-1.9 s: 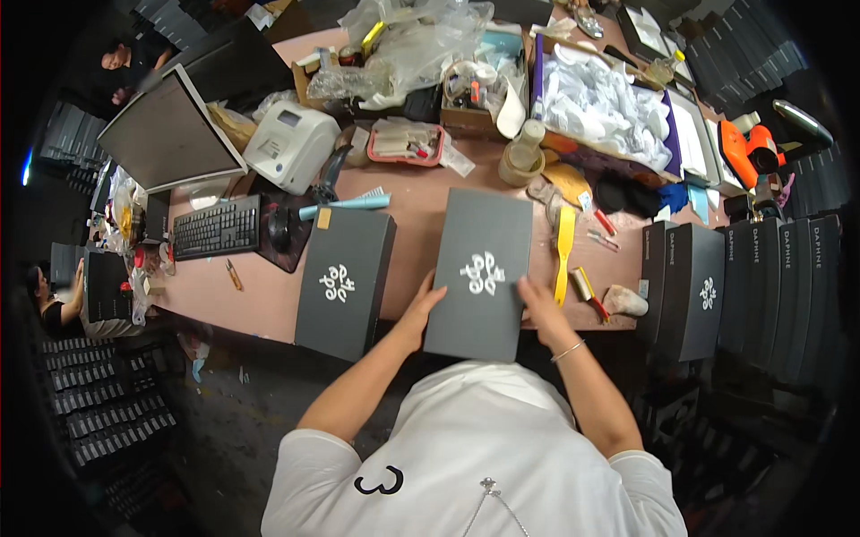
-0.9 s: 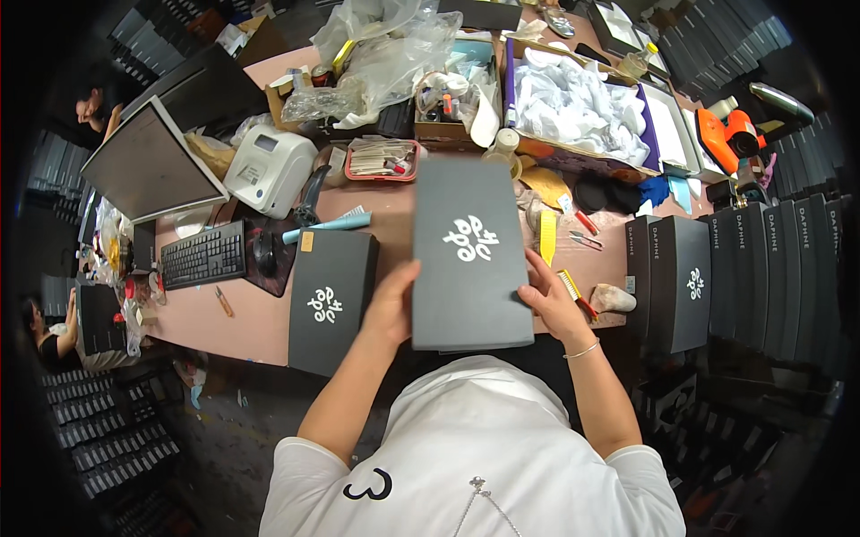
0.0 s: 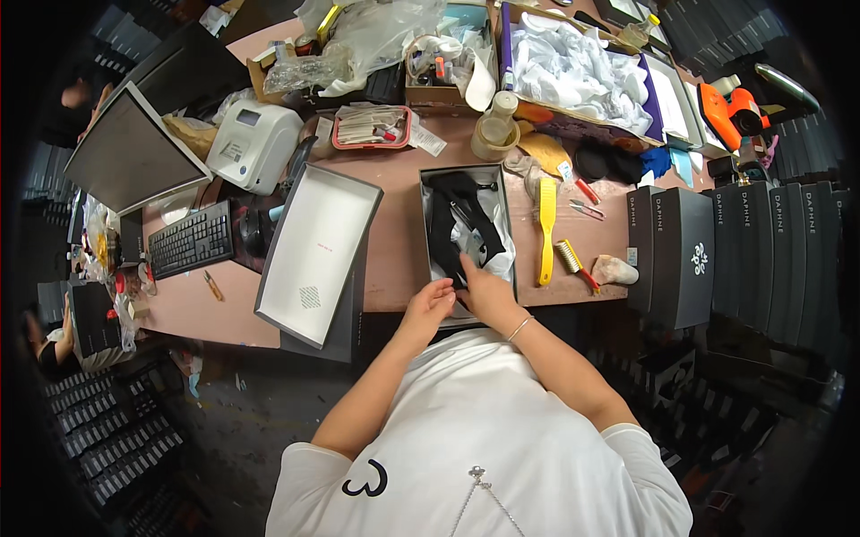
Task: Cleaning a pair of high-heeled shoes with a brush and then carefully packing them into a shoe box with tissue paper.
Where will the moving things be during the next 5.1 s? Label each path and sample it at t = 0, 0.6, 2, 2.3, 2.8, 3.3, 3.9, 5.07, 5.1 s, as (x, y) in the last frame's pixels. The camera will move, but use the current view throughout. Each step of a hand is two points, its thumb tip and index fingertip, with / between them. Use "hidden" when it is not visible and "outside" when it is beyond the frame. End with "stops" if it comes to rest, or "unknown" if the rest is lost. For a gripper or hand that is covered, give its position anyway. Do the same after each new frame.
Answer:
black high-heeled shoe: (451, 248) (458, 290) (423, 307) (417, 296) (448, 291) (473, 292) (490, 239) (541, 163) (540, 153)
long yellow brush: (547, 222) (547, 222) (547, 222) (547, 222) (547, 222) (547, 222) (546, 217) (612, 248) (624, 252)
white shoe toe insert: hidden hidden hidden (445, 231) (441, 268) (483, 245) (490, 198) (539, 125) (537, 116)
left hand: (451, 293)/(452, 283) (430, 244)/(458, 249) (408, 288)/(426, 294) (392, 286)/(426, 303) (412, 278)/(450, 288) (452, 264)/(483, 292) (472, 212)/(497, 243) (545, 157)/(548, 169) (545, 148)/(547, 160)
right hand: (462, 293)/(464, 254) (468, 261)/(469, 240) (420, 283)/(403, 232) (448, 250)/(437, 228) (449, 267)/(459, 250) (479, 252)/(500, 193) (531, 251)/(548, 215) (625, 250)/(614, 233) (634, 251)/(625, 236)

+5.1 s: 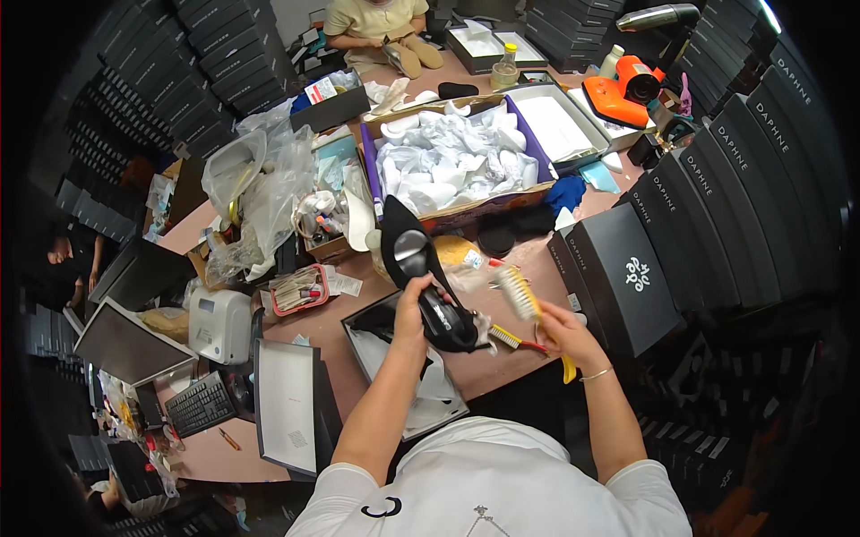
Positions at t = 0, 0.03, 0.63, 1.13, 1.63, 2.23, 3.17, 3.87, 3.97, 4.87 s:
black high-heeled shoe: (425, 279) (421, 270) (452, 294) (407, 332) (379, 380) (413, 390) (479, 337) (475, 333) (475, 332) (471, 343)
long yellow brush: (533, 315) (551, 310) (459, 334) (424, 347) (479, 311) (430, 316) stops
black cloth pad: (532, 220) (532, 220) (532, 220) (532, 220) (532, 220) (532, 220) (532, 220) (532, 220) (532, 220) (541, 241)
left hand: (425, 274)/(435, 279) (423, 264)/(432, 271) (465, 323)/(447, 283) (406, 377)/(391, 341) (390, 385)/(383, 379) (379, 326)/(399, 320) (464, 280)/(474, 286) (462, 279)/(472, 286) (462, 279)/(472, 286) (448, 288)/(460, 294)
right hand: (544, 314)/(532, 300) (557, 308)/(548, 295) (512, 324)/(494, 305) (482, 327)/(465, 312) (478, 328)/(482, 307) (437, 436)/(407, 393) (550, 204)/(556, 206) (581, 194)/(588, 189) (555, 226)/(555, 203) (549, 214)/(552, 214)

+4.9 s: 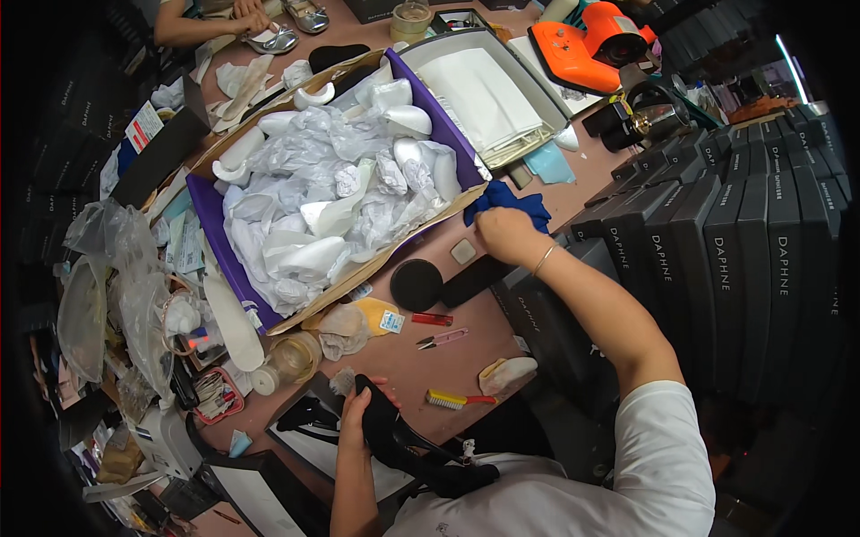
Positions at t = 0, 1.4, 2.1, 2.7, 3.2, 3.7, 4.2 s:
black high-heeled shoe: (410, 450) (385, 536) outside outside outside outside outside
black cloth pad: (474, 278) (467, 295) stops
small gray eraser block: (464, 251) (364, 534) (365, 531) (373, 526) (349, 519) (319, 519) outside
left hand: (367, 387)/(383, 380) (326, 487)/(367, 490) (332, 491)/(371, 497) (320, 509)/(351, 495) (321, 504)/(353, 495) (307, 511)/(339, 504) outside/(306, 528)
right hand: (484, 234)/(487, 231) (377, 532)/(366, 533) (385, 518)/(378, 521) outside/(366, 529) (354, 535)/(359, 530) outside/(338, 533) outside

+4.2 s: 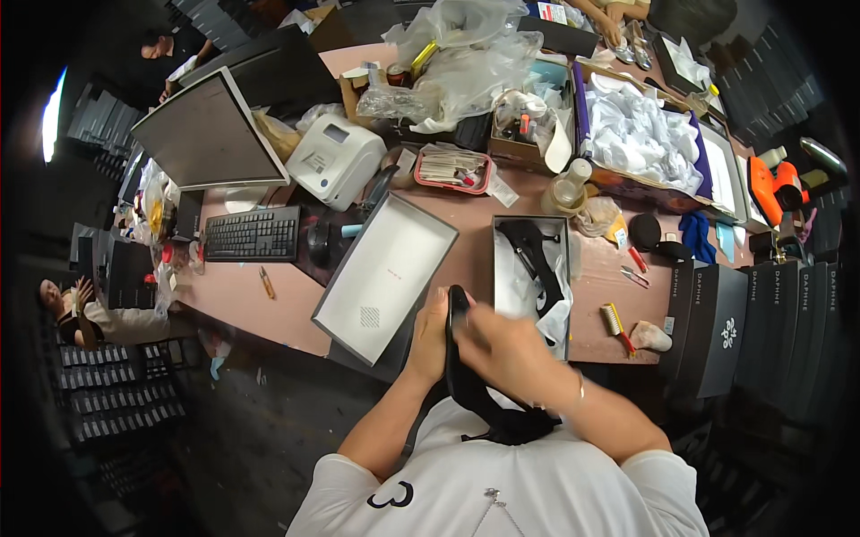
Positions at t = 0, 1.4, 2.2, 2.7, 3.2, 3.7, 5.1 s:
black high-heeled shoe: (470, 380) (483, 394) (533, 380) (565, 349) (540, 324) (523, 336) (495, 307)
small yellow brush with red handle: (617, 328) (617, 328) (614, 321) (612, 316) (624, 321) (615, 294) (526, 324)
small gray eraser block: (461, 314) (474, 303) (601, 274) (619, 275) stops
left hand: (434, 290)/(470, 303) (451, 298)/(487, 311) (522, 288)/(542, 317) (537, 311)/(569, 330) (541, 318)/(541, 300) (527, 346)/(525, 298) (491, 322)/(500, 342)
right hand: (460, 322)/(469, 313) (475, 324)/(487, 320) (594, 271)/(597, 268) (607, 313)/(616, 304) (613, 321)/(606, 320) (635, 302)/(637, 275) (556, 314)/(552, 282)

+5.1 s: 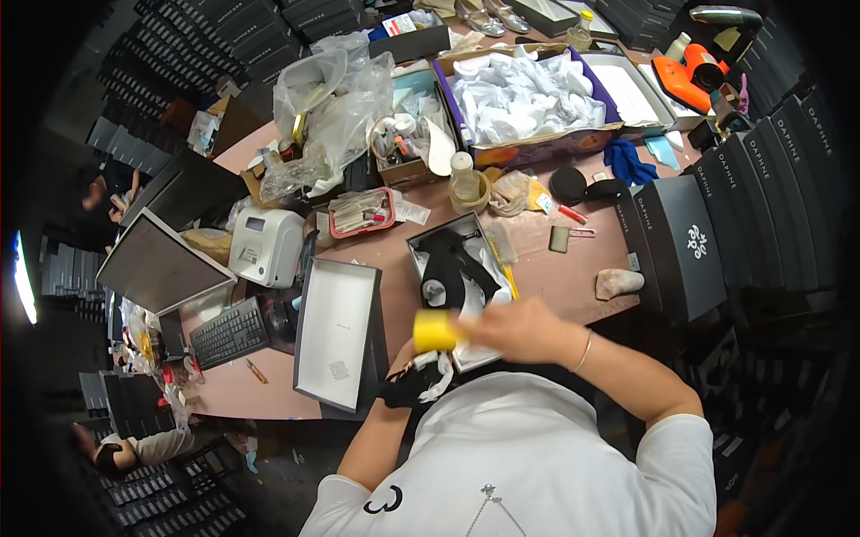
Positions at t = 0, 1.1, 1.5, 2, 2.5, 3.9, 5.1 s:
black high-heeled shoe: (430, 322) (410, 315) (422, 312) (427, 312) (398, 322) (442, 277) (391, 291)
small yellow brush with red handle: (447, 330) (478, 275) (430, 248) (475, 232) (494, 216) (592, 205) (476, 340)
white shoe toe insert: (434, 290) (401, 281) (404, 296) hidden hidden hidden hidden
left hand: (432, 337)/(447, 351) (416, 309)/(428, 309) (409, 349)/(382, 314) (437, 359)/(432, 306) (401, 293)/(407, 298) (416, 252)/(421, 233) (359, 270)/(396, 255)
right hand: (490, 306)/(470, 279) (484, 318)/(474, 276) (429, 312)/(429, 302) (486, 271)/(476, 235) (506, 255)/(495, 232) (587, 252)/(581, 235) (501, 358)/(489, 336)

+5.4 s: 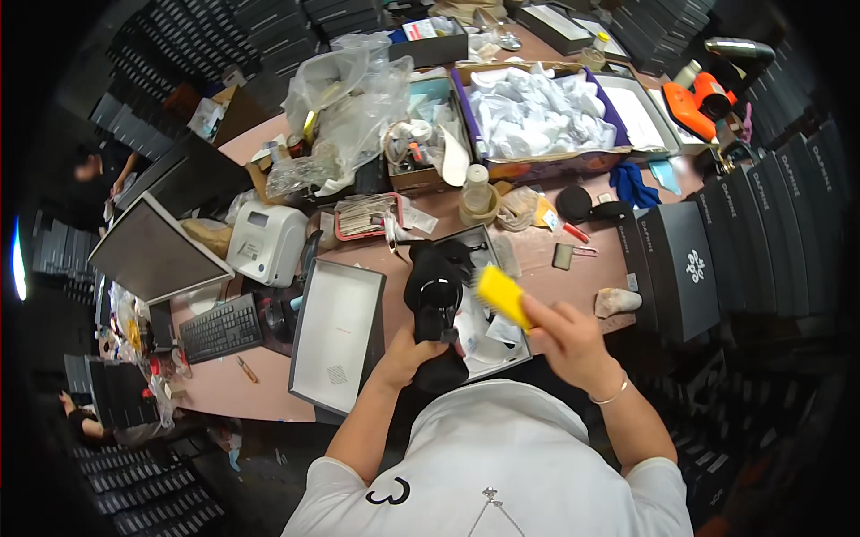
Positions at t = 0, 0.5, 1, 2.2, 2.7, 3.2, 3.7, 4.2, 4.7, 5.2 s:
black high-heeled shoe: (437, 311) (436, 331) (417, 304) (417, 304) (417, 304) (417, 304) (417, 304) (417, 304) (417, 304) hidden
black high-heeled shoe: (460, 255) (460, 255) (460, 255) (472, 344) (485, 338) (501, 334) (491, 315) (483, 304) (468, 303) (426, 273)
small yellow brush with red handle: (508, 299) (472, 291) (522, 300) (463, 377) (586, 284) (557, 281) (525, 270) (493, 313) (500, 239) (496, 306)
left hand: (447, 345)/(452, 317) (438, 361)/(447, 344) (465, 302)/(457, 293) (427, 327)/(462, 328) (480, 369)/(486, 328) (487, 373)/(488, 343) (473, 353)/(477, 306) (451, 355)/(459, 312) (431, 274)/(466, 282) (380, 231)/(422, 233)
right hand: (531, 336)/(522, 306) (503, 325)/(478, 304) (534, 318)/(529, 301) (492, 388)/(466, 359) (585, 318)/(585, 292) (564, 331)/(557, 316) (557, 289)/(551, 274) (545, 301)/(535, 287) (521, 277)/(520, 247) (512, 330)/(508, 305)

